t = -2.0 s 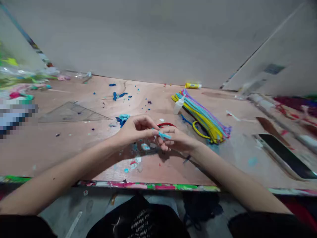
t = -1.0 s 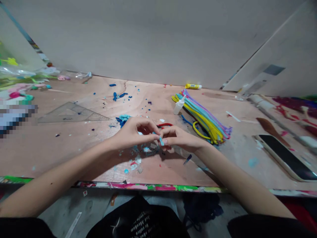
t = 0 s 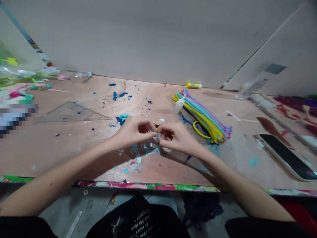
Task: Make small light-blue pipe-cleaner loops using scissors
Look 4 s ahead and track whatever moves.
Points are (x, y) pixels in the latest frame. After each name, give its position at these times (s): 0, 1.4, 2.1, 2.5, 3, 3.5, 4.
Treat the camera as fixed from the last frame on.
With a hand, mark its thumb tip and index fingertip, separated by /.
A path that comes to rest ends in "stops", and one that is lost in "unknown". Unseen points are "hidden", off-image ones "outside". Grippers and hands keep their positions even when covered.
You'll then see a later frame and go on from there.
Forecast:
small folded light-blue pipe-cleaner piece: (158, 136) (157, 129) (157, 125) (157, 126) (156, 125) (156, 127) (157, 130)
left hand: (157, 134)/(155, 135) (157, 128)/(153, 129) (157, 129)/(156, 126) (156, 129)/(157, 127) (154, 125)/(158, 124) (157, 129)/(155, 129) (159, 132)/(156, 132)
right hand: (161, 140)/(161, 140) (161, 131)/(161, 133) (159, 124)/(160, 126) (159, 123)/(160, 124) (160, 122)/(162, 121) (157, 126)/(157, 126) (157, 126)/(159, 127)

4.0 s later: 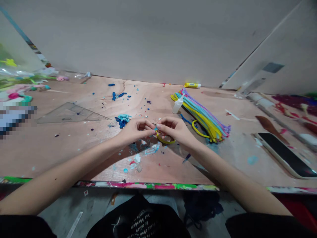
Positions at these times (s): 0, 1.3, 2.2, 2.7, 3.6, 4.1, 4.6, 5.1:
left hand: (158, 132)/(155, 131) (155, 124)/(151, 126) (155, 126)/(151, 125) (154, 121)/(150, 125) (154, 124)/(153, 125) (156, 128)/(153, 129) (158, 132)/(154, 132) (154, 126)/(155, 126)

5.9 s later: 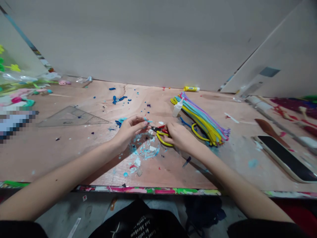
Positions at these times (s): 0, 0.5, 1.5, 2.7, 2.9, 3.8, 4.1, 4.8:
red-and-yellow-handled scissors: (161, 132) (167, 116) (157, 128) (164, 122) (165, 124) (162, 129) (161, 129) (164, 125)
right hand: (164, 135)/(166, 132) (164, 121)/(161, 120) (150, 139)/(152, 130) (156, 129)/(165, 130) (157, 132)/(164, 126) (158, 136)/(167, 133) (159, 135)/(165, 133) (161, 129)/(169, 131)

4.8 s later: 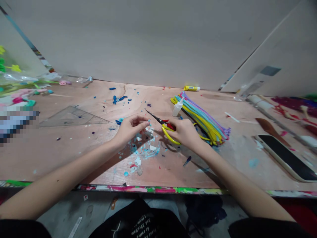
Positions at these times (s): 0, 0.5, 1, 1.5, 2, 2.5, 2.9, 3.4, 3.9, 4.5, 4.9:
small folded light-blue pipe-cleaner piece: (149, 122) (145, 123) (145, 124) (149, 127) (153, 127) (153, 131) (154, 127) (154, 127) (153, 129) (153, 132) (153, 133)
red-and-yellow-handled scissors: (164, 124) (162, 128) (160, 132) stops
left hand: (150, 123)/(148, 122) (150, 126)/(148, 123) (150, 124)/(148, 123) (154, 131)/(149, 131) (155, 129)/(153, 132) (153, 127)/(151, 130) (156, 135)/(155, 130) (156, 133)/(153, 132) (153, 127)/(151, 129) (154, 128)/(154, 128) (153, 130)/(152, 131)
right hand: (161, 128)/(170, 131) (163, 131)/(168, 130) (162, 135)/(166, 131) (157, 133)/(158, 136) (159, 134)/(160, 138) (159, 136)/(161, 140) (159, 134)/(161, 137) (159, 134)/(161, 137) (158, 136)/(160, 138) (156, 136)/(161, 140) (155, 139)/(160, 141)

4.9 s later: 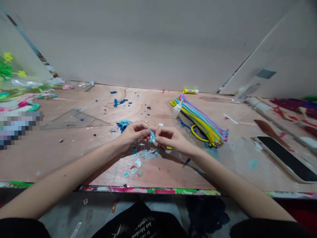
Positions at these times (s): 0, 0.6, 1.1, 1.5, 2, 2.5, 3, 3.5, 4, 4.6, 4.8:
small folded light-blue pipe-cleaner piece: (152, 134) (143, 117) (124, 120) hidden hidden hidden hidden hidden hidden hidden hidden
bundle of multicolored pipe cleaners: (201, 122) (201, 122) (201, 122) (201, 122) (197, 118) (200, 82) (166, 111) (165, 111) (168, 110) (214, 91) (210, 107)
long light-blue pipe cleaner: hidden hidden hidden hidden hidden hidden hidden hidden (157, 110) (123, 85) (125, 90)
left hand: (153, 132)/(151, 132) (144, 115)/(143, 115) (123, 115)/(122, 117) (125, 112)/(127, 112) (130, 115)/(132, 115) (131, 112)/(134, 111) (134, 112)/(133, 110) (133, 112)/(134, 112) (126, 106)/(127, 105) (75, 87)/(80, 94) (88, 90)/(87, 94)
right hand: (154, 140)/(159, 142) (156, 131)/(157, 136) (154, 135)/(156, 138) (168, 124)/(168, 126) (192, 121)/(201, 117) (200, 104)/(212, 88) (181, 121)/(179, 106) (179, 121)/(178, 108) (181, 120)/(179, 106) (213, 103)/(226, 95) (205, 109)/(213, 108)

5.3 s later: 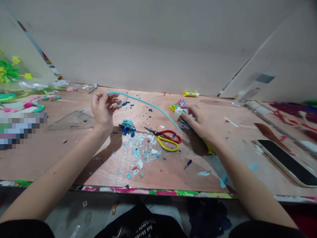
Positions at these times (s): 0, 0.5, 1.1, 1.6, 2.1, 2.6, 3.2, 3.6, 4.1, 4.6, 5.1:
long light-blue pipe cleaner: (146, 103) (148, 102) (153, 115) (159, 111) (158, 104) (157, 106) (159, 106) (160, 109) (159, 107) (160, 106) (153, 100)
left hand: (108, 90)/(105, 96) (117, 99)/(114, 104) (142, 119)/(141, 110) (136, 118)/(135, 120) (141, 117)/(143, 123) (153, 129)/(155, 132) (154, 134)/(151, 133) (155, 136)/(153, 133) (155, 137)/(154, 134) (155, 138)/(153, 136) (152, 131)/(150, 130)
right hand: (182, 113)/(180, 108) (181, 114)/(177, 125) (171, 124)/(174, 132) (179, 117)/(181, 125) (178, 120)/(171, 123) (164, 127)/(161, 131) (161, 130)/(160, 130) (161, 131)/(160, 130) (160, 131)/(159, 131) (160, 131)/(158, 131) (167, 139)/(169, 136)

